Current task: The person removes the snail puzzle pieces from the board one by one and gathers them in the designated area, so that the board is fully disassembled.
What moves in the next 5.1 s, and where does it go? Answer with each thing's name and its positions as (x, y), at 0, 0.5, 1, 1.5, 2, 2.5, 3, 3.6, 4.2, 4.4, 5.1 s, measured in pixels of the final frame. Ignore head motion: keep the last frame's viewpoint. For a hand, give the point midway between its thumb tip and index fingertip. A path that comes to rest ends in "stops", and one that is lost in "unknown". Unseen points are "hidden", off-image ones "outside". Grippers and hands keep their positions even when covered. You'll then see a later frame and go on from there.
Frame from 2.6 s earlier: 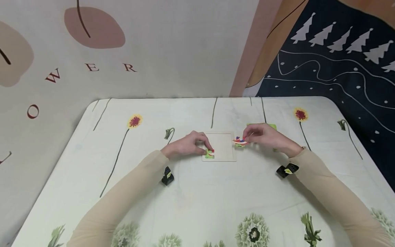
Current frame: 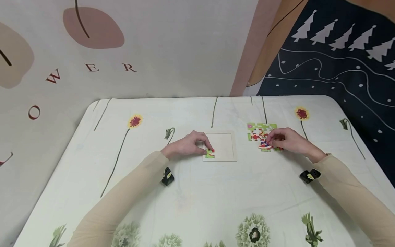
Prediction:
left hand: (204, 152) (204, 152) (204, 152) (204, 152) (202, 147) (202, 141) stops
right hand: (263, 143) (264, 143) (263, 145) (257, 142) (244, 140) (230, 143) (216, 147) (208, 150) (208, 149) (207, 148) (212, 144)

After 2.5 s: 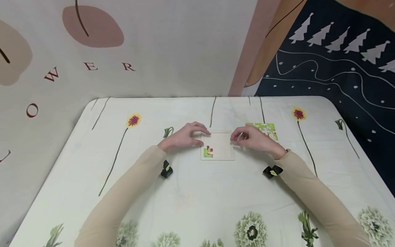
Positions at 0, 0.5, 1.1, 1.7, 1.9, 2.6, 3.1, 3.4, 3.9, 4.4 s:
green corner puzzle piece: (209, 152) (209, 152) (209, 152) (208, 152) (209, 152) (213, 149) (220, 148) (226, 147) (238, 145) (246, 144)
right hand: (228, 142) (214, 146) (207, 149) (206, 148) (205, 147) (211, 143) (218, 140) (224, 140) (236, 139) (243, 139)

